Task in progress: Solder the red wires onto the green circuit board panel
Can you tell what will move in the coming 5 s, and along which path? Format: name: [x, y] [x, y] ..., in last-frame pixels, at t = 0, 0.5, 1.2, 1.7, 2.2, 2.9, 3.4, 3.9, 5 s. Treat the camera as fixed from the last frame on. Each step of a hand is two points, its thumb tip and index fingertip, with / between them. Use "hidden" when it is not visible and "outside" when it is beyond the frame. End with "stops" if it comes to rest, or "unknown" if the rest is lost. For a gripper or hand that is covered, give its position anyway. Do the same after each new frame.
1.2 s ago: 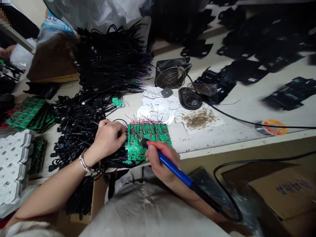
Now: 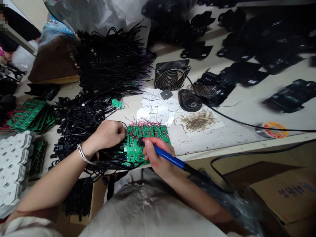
blue soldering iron: [165, 155] [166, 155] [174, 158] [179, 162] [178, 162] [181, 165] hidden hidden [227, 178]
left hand: [122, 133]/[122, 138] [124, 133]/[122, 137] [124, 132]/[122, 137] [123, 133]/[122, 138] [123, 133]/[122, 137] [123, 134]/[124, 137] [127, 135]/[127, 135] [104, 105]/[107, 106] [62, 58]/[67, 46]
right hand: [145, 140]/[141, 142] [146, 139]/[142, 142] [158, 141]/[152, 140] [164, 146]/[162, 141] [163, 147]/[161, 141] [167, 148]/[164, 143] unknown

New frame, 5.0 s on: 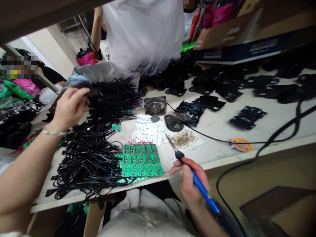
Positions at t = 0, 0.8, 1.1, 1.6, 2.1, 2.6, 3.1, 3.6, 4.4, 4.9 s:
blue soldering iron: [197, 182] [198, 189] [196, 190] [191, 200] [175, 213] [169, 215] [174, 219] [176, 220] [178, 220] [173, 219]
black cable with plug: [91, 92] [144, 159] [146, 163] [122, 173] [120, 175] stops
left hand: [85, 101]/[88, 94] [147, 160]/[149, 158] [148, 163]/[147, 165] [129, 169]/[128, 172] [127, 172]/[124, 176] [127, 172]/[125, 176] [126, 171]/[125, 176] [127, 171]/[125, 176] [128, 171]/[128, 174] [127, 174]/[126, 178]
right hand: [183, 163]/[181, 158] [183, 170]/[180, 164] [180, 169]/[178, 164] [174, 182]/[171, 176] [156, 194]/[153, 193] [151, 195]/[147, 192] [155, 196]/[151, 193] [156, 197]/[152, 194] [157, 197]/[153, 194] [155, 197]/[150, 196]

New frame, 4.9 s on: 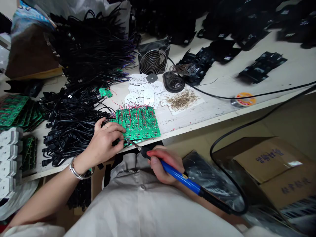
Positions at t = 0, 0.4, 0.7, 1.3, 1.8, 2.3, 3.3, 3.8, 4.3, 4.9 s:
blue soldering iron: [172, 172] [172, 172] [171, 172] [179, 171] [181, 166] [200, 157] [197, 155] [173, 154] [164, 153] [161, 155]
black cable with plug: hidden hidden hidden hidden hidden [119, 75] [108, 125] [113, 128] stops
left hand: [122, 139]/[122, 143] [122, 139]/[122, 144] [122, 139]/[122, 143] [122, 139]/[122, 143] [122, 140]/[123, 144] [115, 79]/[115, 82] [118, 122]/[116, 126] [120, 127]/[119, 131] stops
right hand: [153, 156]/[148, 156] [151, 157]/[145, 155] [152, 157]/[147, 155] [159, 155]/[154, 151] [162, 151]/[158, 146] [181, 139]/[176, 135] [178, 138]/[172, 134] [155, 141]/[150, 140] [146, 138]/[142, 139] [145, 140]/[140, 140]

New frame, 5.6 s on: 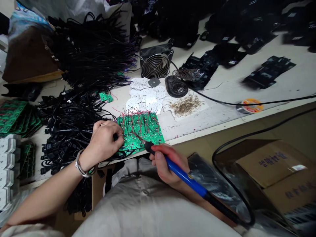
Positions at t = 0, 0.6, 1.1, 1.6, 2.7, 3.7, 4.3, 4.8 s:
blue soldering iron: [177, 170] [176, 169] [174, 168] [165, 168] [178, 173] [181, 174] [181, 183] [177, 182]
black cable with plug: [116, 137] [115, 136] [115, 134] [117, 134] [118, 133] [118, 132] [123, 149] [124, 150]
left hand: [121, 136]/[121, 140] [121, 136]/[121, 139] [121, 134]/[121, 138] [120, 134]/[120, 138] [121, 134]/[119, 137] [120, 134]/[119, 137] [123, 147]/[124, 147] [126, 147]/[124, 148]
right hand: [155, 152]/[151, 149] [155, 151]/[151, 150] [153, 150]/[148, 149] [146, 150]/[142, 150] [156, 152]/[152, 150] [157, 154]/[153, 151] [158, 164]/[153, 163] [154, 165]/[149, 164]

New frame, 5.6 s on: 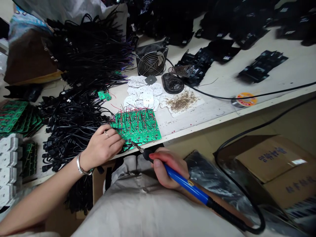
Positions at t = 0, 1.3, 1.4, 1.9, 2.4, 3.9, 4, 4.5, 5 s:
blue soldering iron: [178, 178] [141, 150] [141, 152] [179, 181] [172, 182] [178, 176] [176, 174] [172, 172] [181, 169]
black cable with plug: [123, 145] [109, 137] [109, 137] [115, 144] [117, 146] stops
left hand: [123, 143]/[124, 143] [118, 136]/[119, 139] [118, 136]/[118, 140] [122, 140]/[122, 144] stops
right hand: [156, 160]/[151, 158] [124, 137]/[121, 138] [125, 138]/[122, 138] [162, 166]/[151, 164] [153, 164]/[145, 163] [157, 160]/[149, 158] [155, 157]/[148, 156] [152, 157]/[144, 158] [160, 152]/[152, 151]

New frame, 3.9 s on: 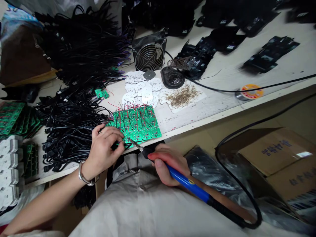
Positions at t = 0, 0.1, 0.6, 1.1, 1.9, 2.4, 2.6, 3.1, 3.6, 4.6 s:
blue soldering iron: [178, 176] [176, 173] [171, 172] [181, 169] [185, 169] [188, 166] [193, 163] [203, 161] [220, 164] [175, 147]
black cable with plug: [116, 145] [115, 145] [117, 145] [117, 144] [117, 144] [122, 146] hidden hidden hidden hidden
black cable with plug: hidden hidden hidden hidden hidden hidden hidden [116, 73] outside [111, 119]
left hand: [122, 140]/[122, 145] [121, 140]/[122, 145] [122, 139]/[122, 144] [121, 140]/[122, 144] [122, 140]/[122, 145] [123, 140]/[124, 144] [115, 127]/[116, 126] [120, 76]/[119, 69] outside [117, 118]/[116, 123]
right hand: [156, 160]/[148, 158] [154, 156]/[146, 156] [151, 157]/[143, 158] [159, 151]/[151, 150] [162, 151]/[155, 150] [166, 150]/[159, 148] [173, 148]/[166, 144] [184, 145]/[178, 142] [195, 145]/[187, 140] [156, 133]/[150, 133]

